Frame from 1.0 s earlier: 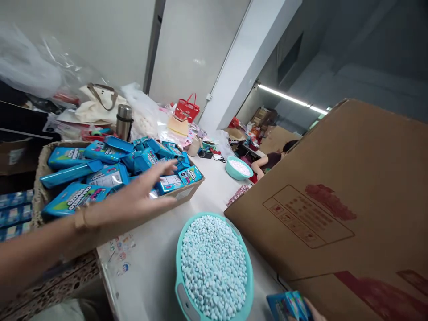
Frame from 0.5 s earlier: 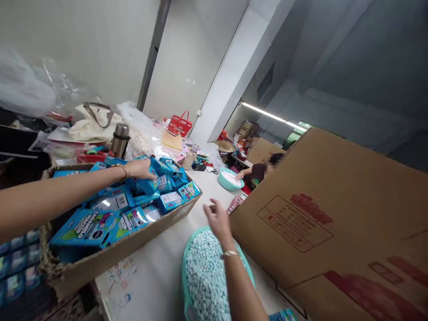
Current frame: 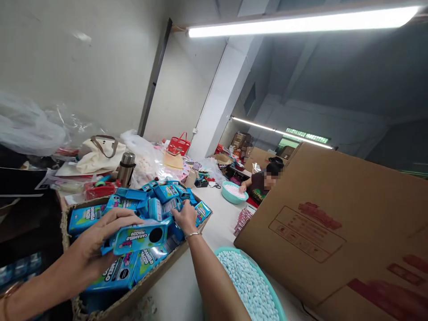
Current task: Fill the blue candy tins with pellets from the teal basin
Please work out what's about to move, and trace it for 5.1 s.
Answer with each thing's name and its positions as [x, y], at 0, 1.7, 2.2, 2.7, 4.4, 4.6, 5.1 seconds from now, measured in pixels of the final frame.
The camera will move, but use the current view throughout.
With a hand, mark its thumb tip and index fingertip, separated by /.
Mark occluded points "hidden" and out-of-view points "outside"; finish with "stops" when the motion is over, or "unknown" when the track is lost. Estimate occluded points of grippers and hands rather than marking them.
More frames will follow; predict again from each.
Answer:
pair of blue candy tins: [139, 238] [237, 269] [250, 270] [245, 264] [243, 266] [234, 278] [248, 264]
left hand: [123, 245]/[141, 225] [237, 275]/[238, 263] [250, 278]/[249, 261] [244, 277]/[244, 257] [239, 277]/[244, 256] [230, 282]/[240, 264] [245, 277]/[247, 258]
right hand: [173, 209]/[182, 204] [246, 257]/[242, 259] [259, 252]/[258, 253] [258, 253]/[256, 254] [266, 256]/[258, 255] [265, 285]/[262, 279] [257, 256]/[255, 254]

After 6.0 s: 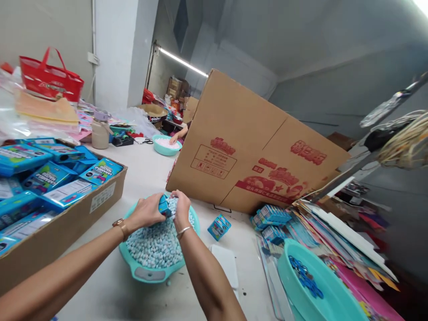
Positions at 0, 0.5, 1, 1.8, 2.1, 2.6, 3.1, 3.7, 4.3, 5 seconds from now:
pair of blue candy tins: [164, 206] [168, 201] [168, 203] [166, 205] [165, 203] [161, 214] [160, 222] [209, 212] stops
left hand: [163, 217]/[166, 204] [166, 212]/[168, 198] [165, 212]/[168, 198] [167, 212]/[170, 196] [172, 211]/[169, 194] [166, 221]/[162, 199] [165, 226]/[166, 200] [94, 246]/[90, 216] outside outside
right hand: [177, 194]/[173, 196] [179, 192]/[175, 192] [177, 192]/[173, 192] [177, 193]/[173, 191] [179, 191]/[174, 189] [183, 197]/[173, 194] [176, 230]/[174, 195] [207, 213]/[211, 202] [47, 213]/[63, 188] [73, 221]/[61, 211]

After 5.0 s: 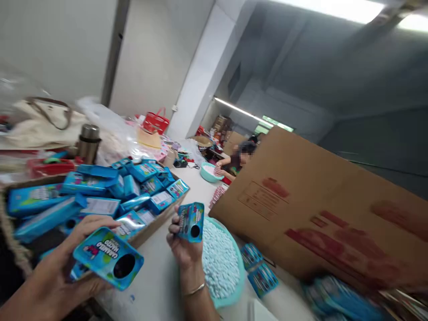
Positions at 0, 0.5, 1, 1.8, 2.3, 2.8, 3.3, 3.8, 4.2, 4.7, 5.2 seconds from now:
pair of blue candy tins: [108, 259] [212, 301] [196, 240] [214, 244] [217, 229] [223, 230] [222, 233] [207, 236] [219, 234] [221, 230] [221, 229]
left hand: [114, 258]/[117, 218] [208, 314]/[213, 255] [196, 251]/[196, 219] [210, 246]/[219, 231] [220, 237]/[216, 219] [219, 238]/[223, 220] [222, 241]/[224, 221] [206, 244]/[210, 232] [215, 241]/[217, 219] [220, 238]/[219, 215] [220, 237]/[220, 215]
right hand: [190, 219]/[180, 209] [224, 274]/[215, 274] [209, 285]/[226, 257] [230, 234]/[228, 232] [228, 215]/[227, 216] [230, 221]/[227, 222] [235, 221]/[227, 220] [215, 221]/[212, 222] [225, 225]/[223, 225] [229, 221]/[228, 221] [229, 220]/[229, 220]

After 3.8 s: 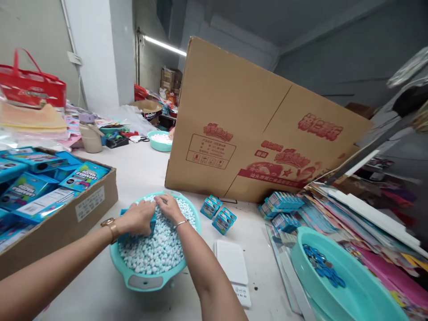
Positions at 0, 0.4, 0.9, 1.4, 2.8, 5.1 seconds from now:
pair of blue candy tins: [144, 219] [160, 210] [160, 205] [158, 206] [165, 201] [145, 217]
left hand: [143, 229]/[152, 212] [154, 220]/[156, 194] [159, 215]/[156, 190] [158, 214]/[157, 190] [164, 213]/[170, 193] [149, 223]/[139, 193]
right hand: [156, 197]/[153, 200] [166, 198]/[165, 198] [164, 193]/[164, 193] [163, 192]/[163, 192] [169, 187]/[165, 189] [176, 196]/[173, 198]

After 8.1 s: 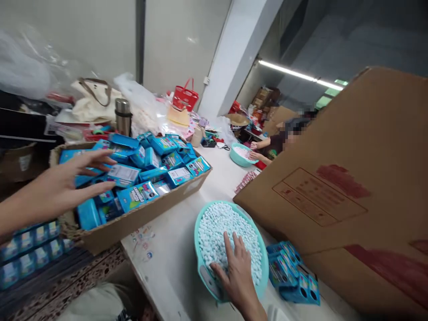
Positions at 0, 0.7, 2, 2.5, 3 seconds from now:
pair of blue candy tins: [137, 196] [131, 193] [192, 273] [207, 246] [216, 228]
left hand: [116, 181]/[120, 157] [132, 205]/[143, 173] [172, 264]/[197, 243] unknown
right hand: [215, 259]/[224, 234] [178, 178]/[170, 164] [212, 254]/[205, 266] [207, 276]/[211, 248] [224, 241]/[226, 226]

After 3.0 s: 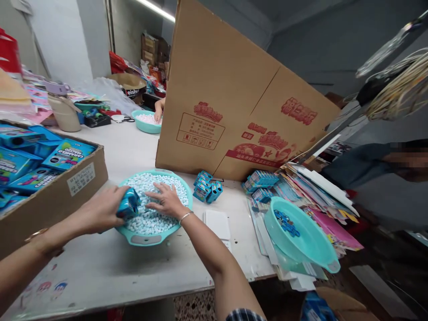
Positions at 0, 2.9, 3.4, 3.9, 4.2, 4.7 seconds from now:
pair of blue candy tins: [128, 204] [155, 188] [139, 199] [156, 188] [152, 186] [156, 182]
left hand: [124, 214]/[131, 194] [156, 196]/[155, 183] [134, 204]/[139, 196] [152, 197]/[151, 185] [156, 192]/[149, 178] [155, 190]/[154, 177]
right hand: [147, 207]/[146, 195] [160, 172]/[154, 175] [154, 176]/[151, 174] [161, 173]/[160, 174] [160, 166]/[160, 168] [161, 170]/[160, 170]

